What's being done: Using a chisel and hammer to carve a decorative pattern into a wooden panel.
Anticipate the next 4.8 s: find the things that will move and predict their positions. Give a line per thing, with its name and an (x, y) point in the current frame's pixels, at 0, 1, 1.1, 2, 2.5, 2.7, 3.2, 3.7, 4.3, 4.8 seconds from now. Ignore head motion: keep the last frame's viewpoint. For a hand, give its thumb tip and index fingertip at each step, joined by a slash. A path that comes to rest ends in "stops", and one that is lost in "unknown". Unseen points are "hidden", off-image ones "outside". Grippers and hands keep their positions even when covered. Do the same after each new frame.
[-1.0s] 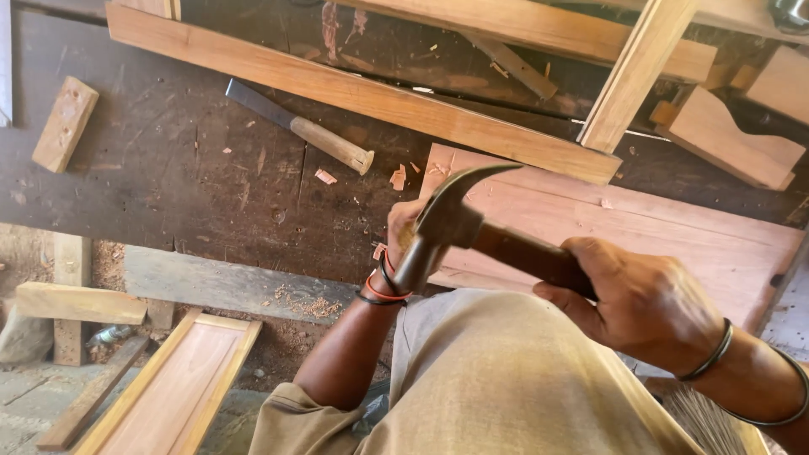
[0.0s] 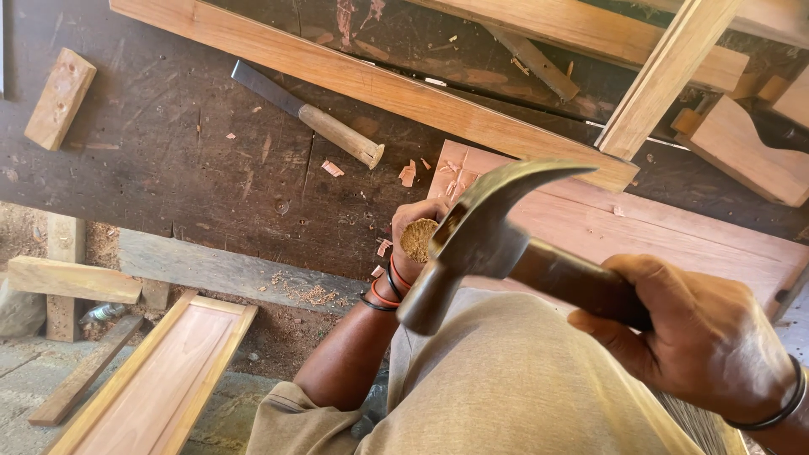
claw hammer with dark wooden handle: (525, 260) (496, 257) (502, 242) (529, 241) (499, 278) (489, 269) (550, 227) (538, 238) (517, 273) (507, 276)
left hand: (468, 236)/(450, 231) (480, 228)/(473, 219) (474, 228)/(465, 224) (461, 232)/(451, 233) (472, 223)/(467, 214) (481, 222)/(474, 217) (456, 217)/(446, 237) (456, 218)/(448, 234) (449, 224)/(445, 223) (449, 225)/(447, 206)
right hand: (575, 318)/(609, 266) (546, 312)/(584, 273) (550, 309)/(586, 266) (574, 307)/(610, 261) (564, 334)/(596, 291) (553, 333)/(586, 296) (587, 301)/(620, 257) (584, 308)/(616, 260) (575, 331)/(605, 276) (567, 338)/(595, 285)

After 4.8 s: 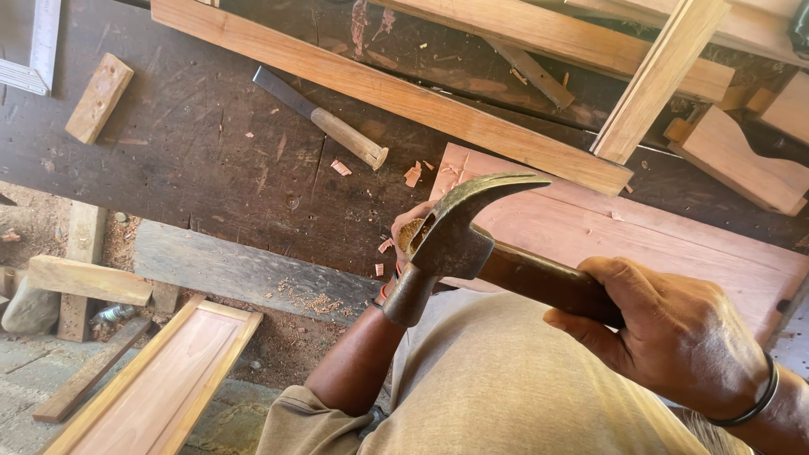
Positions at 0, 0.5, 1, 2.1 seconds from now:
claw hammer with dark wooden handle: (501, 264) (488, 256) (481, 253) (503, 290)
left hand: (449, 226)/(447, 209) (456, 222)/(453, 209) (468, 217)/(465, 207) (447, 231)/(450, 220)
right hand: (557, 323)/(583, 272) (538, 315)/(570, 274) (529, 304)/(565, 273) (547, 337)/(580, 285)

